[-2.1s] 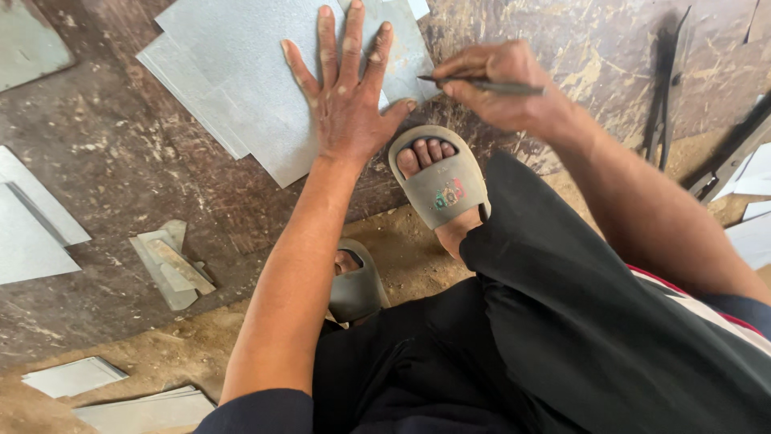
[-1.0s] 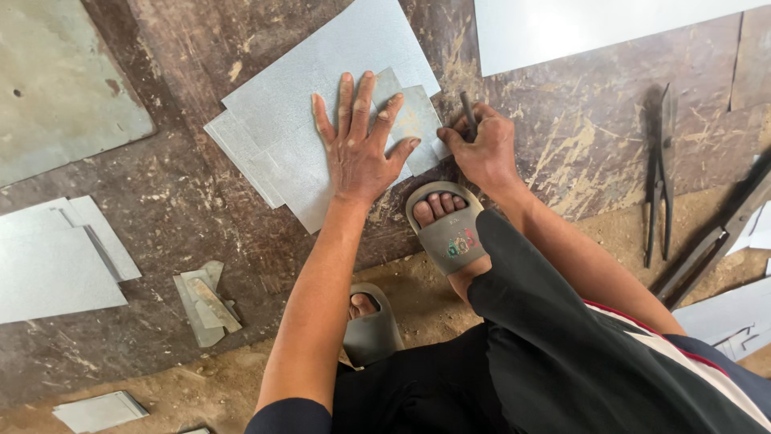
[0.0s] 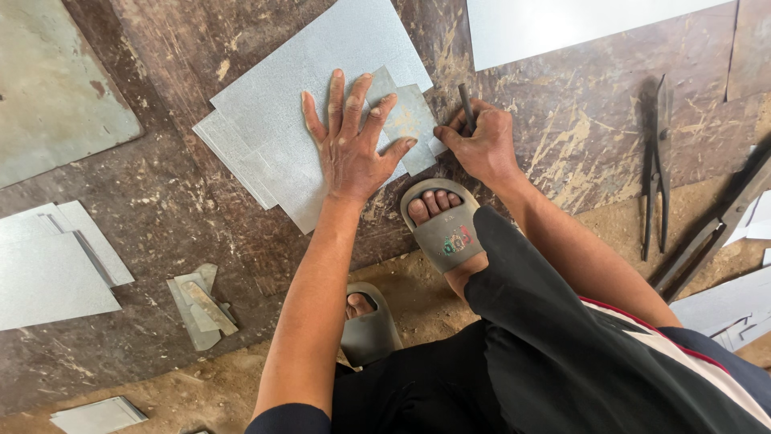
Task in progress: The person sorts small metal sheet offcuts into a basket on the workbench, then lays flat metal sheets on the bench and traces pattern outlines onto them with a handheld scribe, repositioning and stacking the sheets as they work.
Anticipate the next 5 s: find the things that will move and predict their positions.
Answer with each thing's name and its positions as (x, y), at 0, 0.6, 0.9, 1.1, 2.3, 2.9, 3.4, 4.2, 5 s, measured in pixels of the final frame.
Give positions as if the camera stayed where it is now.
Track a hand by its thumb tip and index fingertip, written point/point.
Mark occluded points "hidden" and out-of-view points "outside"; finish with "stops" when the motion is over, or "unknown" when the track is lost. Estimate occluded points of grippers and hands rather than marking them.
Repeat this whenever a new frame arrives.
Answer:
dark metal scribe: (467, 111) (533, 131) (506, 98) (456, 85) (479, 77) (446, 137) (409, 121) (441, 92) (478, 127)
small notched metal template: (406, 119) (409, 120) (410, 119) (411, 119) (412, 114) (366, 148) (345, 133) (366, 240) (366, 240)
bunch of galvanized metal sheets: (336, 135) (336, 135) (336, 135) (336, 135) (336, 135) (331, 193) (324, 175) (362, 122) (390, 152)
left hand: (417, 141)/(396, 104) (416, 138)/(398, 101) (415, 138)/(400, 99) (414, 139)/(401, 102) (412, 137)/(401, 99) (338, 133)/(325, 96) (287, 106)/(285, 100) (279, 91)/(244, 45) (289, 97)/(246, 38)
right hand: (439, 131)/(456, 136) (476, 110)/(481, 141) (478, 77)/(461, 94) (433, 67)/(417, 66) (436, 70)/(428, 76) (438, 128)/(428, 132) (398, 143)/(406, 151) (440, 120)/(466, 111) (464, 126)/(467, 117)

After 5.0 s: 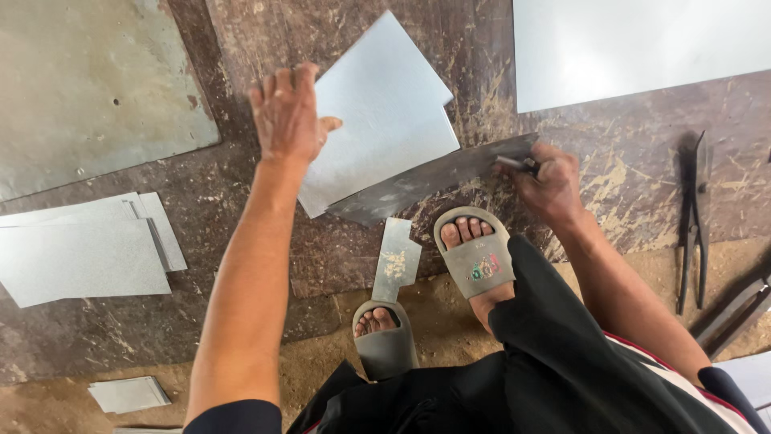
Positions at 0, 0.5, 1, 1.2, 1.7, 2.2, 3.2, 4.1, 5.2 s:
dark metal scribe: (516, 164) (526, 168) hidden hidden hidden hidden (625, 145) (526, 169) (533, 172)
bunch of galvanized metal sheets: (431, 180) (431, 190) (432, 200) (443, 192) (440, 191) (432, 196) (643, 83) (595, 121) (595, 121)
left hand: (345, 123)/(316, 71) (413, 178)/(415, 169) (337, 121)/(311, 87) (406, 196)/(396, 194) (382, 223)/(408, 205) (339, 236)/(336, 231) unknown
right hand: (502, 162)/(506, 154) (504, 149)/(491, 147) (508, 177)/(495, 164) (504, 175)/(495, 161) (481, 160)/(484, 150) (488, 164)/(493, 153) (589, 126)/(593, 146) (506, 177)/(517, 189) (509, 177)/(521, 191)

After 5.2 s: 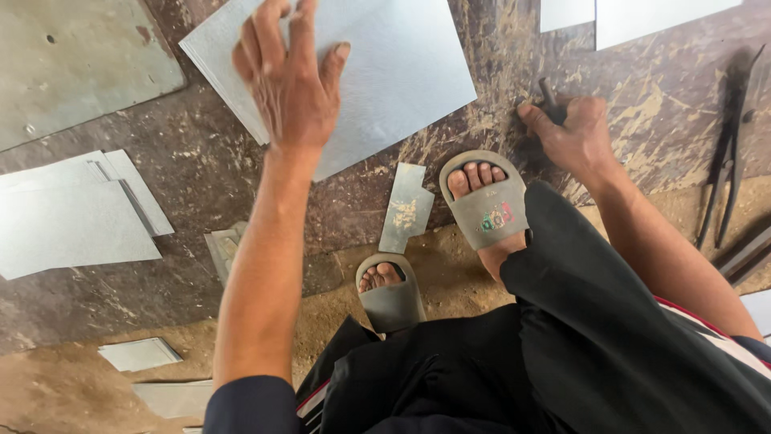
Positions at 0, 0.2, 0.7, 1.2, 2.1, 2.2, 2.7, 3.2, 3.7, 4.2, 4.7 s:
dark metal scribe: (551, 101) (549, 102) (548, 103) (546, 104) (578, 137) (576, 135) (514, 117) (536, 117) (516, 100) (554, 78) (532, 113)
small notched metal template: (406, 209) (415, 208) (415, 139) (439, 68) (441, 65) (444, 63) (441, 63) (441, 62) (442, 65) (440, 55) (438, 63)
left hand: (335, 41)/(307, 19) (412, 178)/(389, 141) (401, 132)/(394, 133) (449, 123)/(421, 44) (440, 103)/(421, 34) (439, 104)/(423, 32) (442, 102)/(426, 26) (442, 99)/(426, 22) (441, 102)/(427, 27) (440, 102)/(427, 21) (446, 116)/(416, 35)
right hand: (523, 109)/(535, 125) (523, 110)/(535, 126) (522, 108)/(534, 126) (520, 110)/(534, 129) (537, 106)/(533, 117) (531, 101)/(523, 105) (486, 95)/(478, 88) (495, 102)/(484, 104) (481, 96)/(478, 82) (509, 57)/(497, 67) (502, 95)/(492, 86)

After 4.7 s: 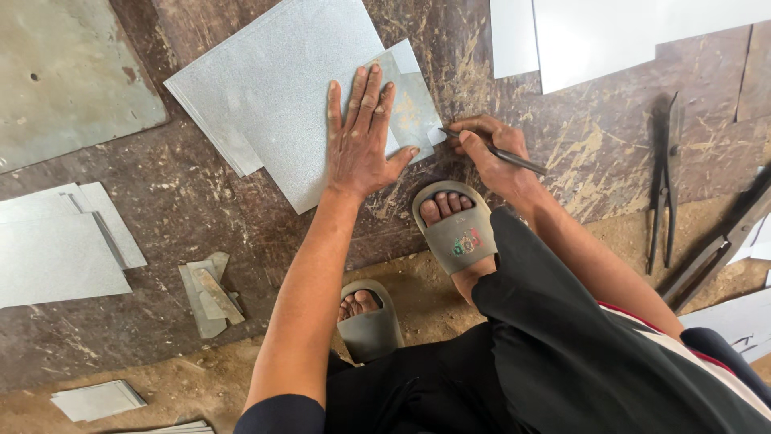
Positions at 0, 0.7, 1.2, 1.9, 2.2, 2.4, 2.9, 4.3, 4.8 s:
dark metal scribe: (494, 151) (496, 152) (449, 63) (446, 71) (456, 63) (490, 54) (411, 136) (485, 109) (520, 66)
small notched metal template: (408, 107) (407, 105) (413, 104) (414, 98) (418, 102) (414, 97) (380, 172) (448, 139) (466, 105)
galvanized metal sheet: (337, 123) (337, 123) (337, 123) (337, 123) (337, 123) (337, 123) (336, 123) (280, 118) (332, 120)
left hand: (418, 152)/(389, 83) (417, 148)/(387, 80) (417, 143)/(393, 81) (398, 108)/(391, 76) (398, 110)/(390, 82) (398, 104)/(389, 74) (371, 161)/(349, 116) (312, 151)/(318, 152) (395, 185)/(401, 183)
right hand: (466, 135)/(457, 127) (468, 136)/(459, 129) (417, 51)/(410, 44) (419, 61)/(419, 62) (420, 59)/(430, 65) (441, 55)/(445, 60) (411, 157)/(423, 144) (468, 135)/(484, 134) (487, 81)/(496, 78)

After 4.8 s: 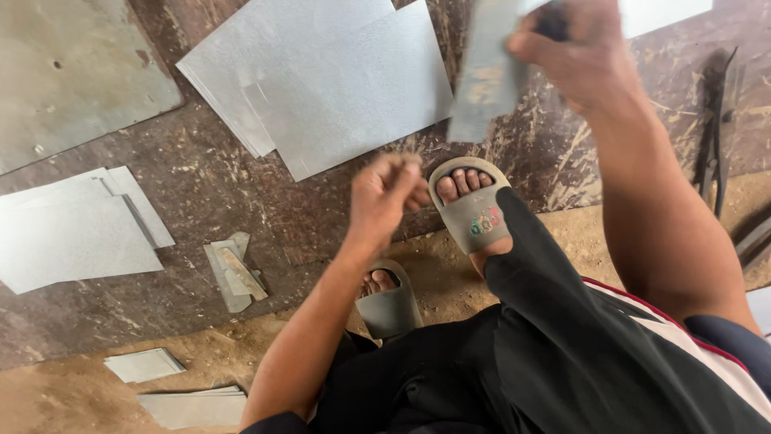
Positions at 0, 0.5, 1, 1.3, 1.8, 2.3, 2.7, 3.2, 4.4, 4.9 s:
dark metal scribe: (549, 24) (617, 80) (536, 152) (508, 137) (498, 140) (499, 139) (487, 133) (485, 152) (542, 48) (473, 78)
small notched metal template: (487, 72) (422, 76) (420, 73) (419, 72) (419, 74) (420, 76) (420, 71) (423, 76) (419, 66) (414, 70)
left hand: (411, 162)/(417, 160) (426, 131)/(418, 58) (429, 121)/(400, 56) (427, 116)/(403, 56) (426, 113)/(402, 53) (425, 114)/(400, 58) (423, 116)/(400, 56) (429, 112)/(402, 52) (427, 108)/(403, 46) (410, 85)/(387, 38)
right hand: (511, 44)/(522, 40) (525, 61)/(528, 88) (501, 123)/(499, 126) (494, 116)/(477, 110) (481, 124)/(468, 112) (483, 122)/(470, 111) (472, 118)/(461, 107) (461, 126)/(456, 120) (518, 41)/(512, 49) (449, 101)/(470, 96)

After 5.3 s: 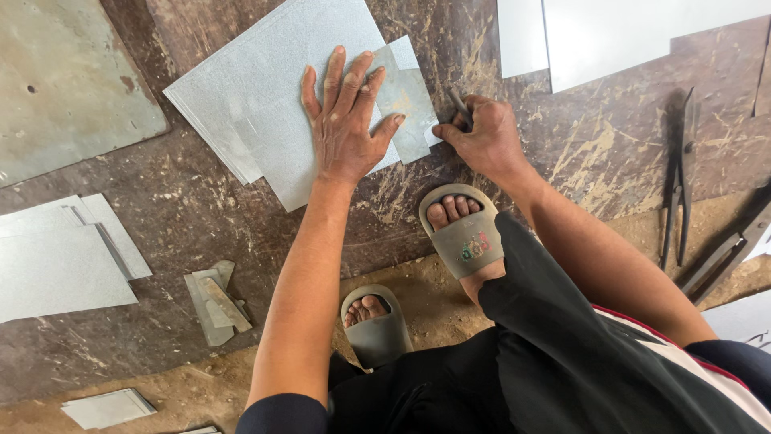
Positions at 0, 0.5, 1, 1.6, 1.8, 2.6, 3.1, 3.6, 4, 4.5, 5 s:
dark metal scribe: (461, 110) (537, 112) (487, 91) (441, 71) (437, 62) (441, 87) (451, 63) (485, 53) (458, 93) (452, 75) (454, 90)
small notched metal template: (404, 104) (402, 104) (402, 105) (405, 107) (409, 112) (404, 108) (408, 111) (403, 106) (393, 196) (393, 220) (393, 220)
galvanized metal sheet: (331, 121) (331, 121) (331, 121) (331, 121) (331, 121) (331, 121) (331, 121) (331, 121) (331, 121) (351, 131) (357, 148)
galvanized metal sheet: (267, 70) (267, 70) (267, 70) (267, 70) (267, 70) (267, 70) (267, 70) (267, 70) (267, 70) (267, 70) (300, 50)
left hand: (404, 118)/(383, 75) (404, 115)/(385, 76) (403, 115)/(389, 74) (402, 117)/(398, 75) (401, 115)/(397, 77) (397, 111)/(395, 69) (397, 111)/(395, 72) (396, 108)/(396, 66) (384, 186)/(385, 151) (337, 139)/(313, 91) (275, 91)/(217, 7)
right hand: (438, 131)/(460, 131) (505, 83)/(495, 119) (462, 67)/(449, 61) (421, 52)/(413, 45) (415, 50)/(416, 49) (424, 76)/(419, 73) (421, 59)/(421, 60) (444, 51)/(438, 51) (448, 88)/(447, 90) (428, 92)/(434, 68) (426, 121)/(446, 104)

